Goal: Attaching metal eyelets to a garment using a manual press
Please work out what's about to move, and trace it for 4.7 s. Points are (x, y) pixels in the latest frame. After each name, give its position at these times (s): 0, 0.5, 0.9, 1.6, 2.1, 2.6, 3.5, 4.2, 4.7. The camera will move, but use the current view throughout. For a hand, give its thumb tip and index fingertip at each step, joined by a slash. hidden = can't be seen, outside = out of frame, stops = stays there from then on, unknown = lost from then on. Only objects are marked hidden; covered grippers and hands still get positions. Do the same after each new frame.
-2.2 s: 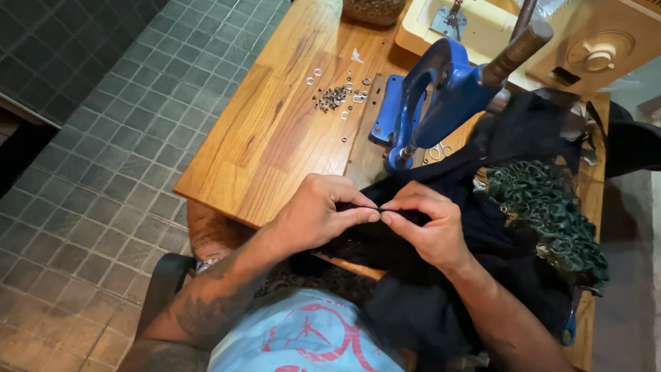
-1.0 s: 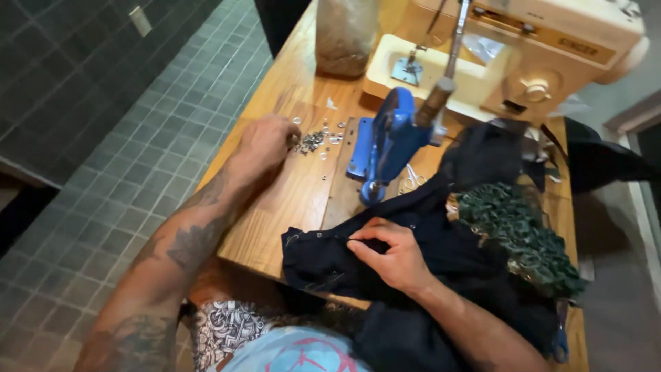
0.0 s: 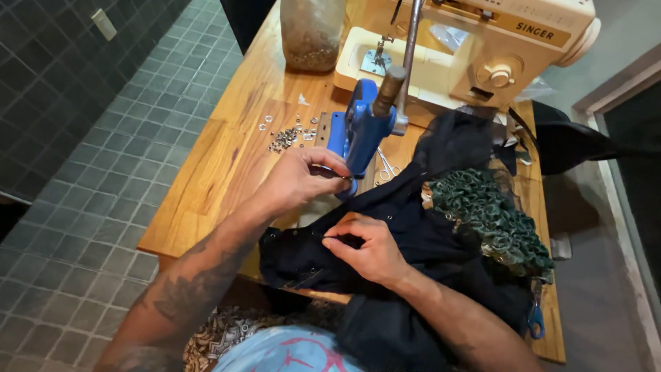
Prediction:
black garment: (413, 248) (416, 249) (415, 249) (417, 249) (417, 249) (416, 247) (409, 253) (387, 261) (378, 253)
left hand: (350, 185)/(349, 172) (350, 185)/(350, 170) (349, 185)/(351, 170) (350, 184)/(353, 170) (352, 186)/(351, 171) (326, 188)/(322, 178) (332, 239)/(326, 227) (341, 202)/(338, 194) (345, 180)/(338, 179)
right hand: (325, 240)/(326, 233) (326, 241)/(326, 234) (327, 242)/(327, 235) (327, 242)/(327, 235) (325, 241)/(326, 236) (328, 239)/(329, 234) (334, 236)/(336, 231) (352, 196)/(355, 191) (353, 174)/(353, 180)

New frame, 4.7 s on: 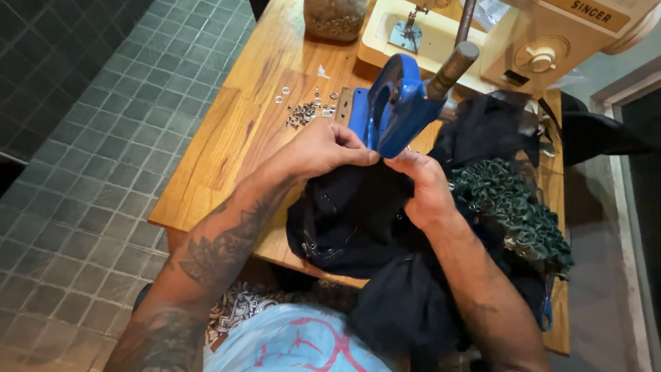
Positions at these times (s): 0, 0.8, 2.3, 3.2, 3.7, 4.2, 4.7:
small silver scissors: (410, 151) (410, 151) hidden (484, 107) (399, 182) (396, 175) (389, 170)
right hand: (383, 155)/(382, 161) (382, 172)/(385, 178) (418, 120)/(423, 117) (473, 129)/(480, 91) (414, 187)/(396, 185) (406, 174)/(388, 168) (398, 172)/(384, 166)

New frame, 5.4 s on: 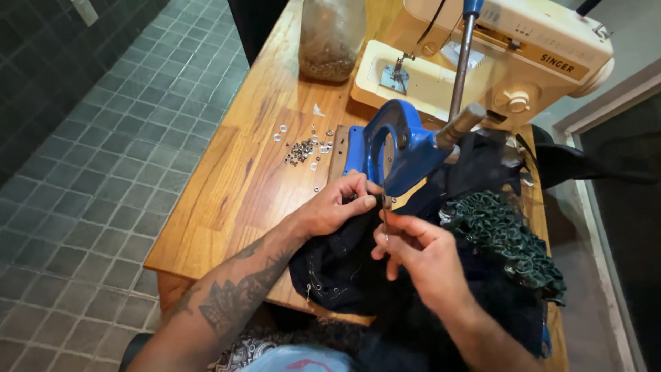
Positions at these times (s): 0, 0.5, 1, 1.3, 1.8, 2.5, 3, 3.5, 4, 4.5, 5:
black garment: (393, 281) (376, 283) (374, 284) (375, 283) (393, 278) (391, 275) (394, 274) (394, 274) (397, 273) stops
small silver scissors: (384, 219) (383, 217) (381, 219) (385, 211) (386, 216) (388, 223) (389, 220) (400, 222) (395, 219) (398, 221) (399, 225)
left hand: (371, 199)/(360, 205) (371, 199)/(360, 204) (372, 199)/(361, 204) (371, 202)/(364, 203) (379, 203)/(366, 207) (378, 199)/(366, 206) (379, 198)/(365, 205) (381, 197)/(366, 202) (382, 197)/(376, 192) (383, 198)/(385, 192) (379, 195)/(383, 179)
right hand: (382, 238)/(381, 218) (383, 236)/(376, 217) (386, 236)/(375, 214) (389, 224)/(379, 206) (399, 232)/(404, 216) (386, 201)/(386, 200) (399, 205)/(385, 203) (388, 203)/(391, 201) (391, 200)/(389, 198) (394, 199)/(393, 198) (394, 196)/(387, 193)

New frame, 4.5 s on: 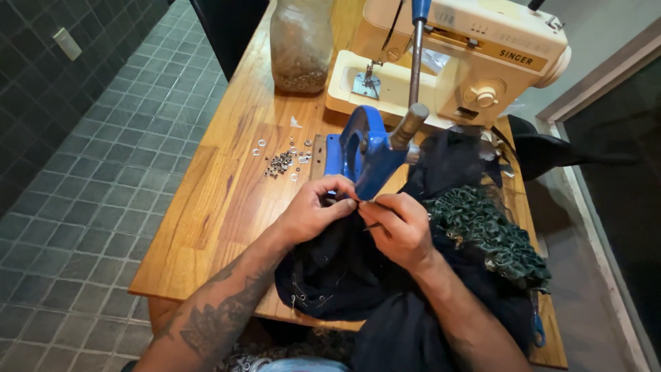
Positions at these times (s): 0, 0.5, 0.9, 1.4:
left hand: (357, 206)/(359, 200) (352, 203)/(355, 187) (347, 226)/(338, 224) (345, 202)/(336, 202)
right hand: (365, 206)/(364, 205) (363, 204)/(356, 201) (375, 214)/(359, 206) (373, 217)/(355, 210)

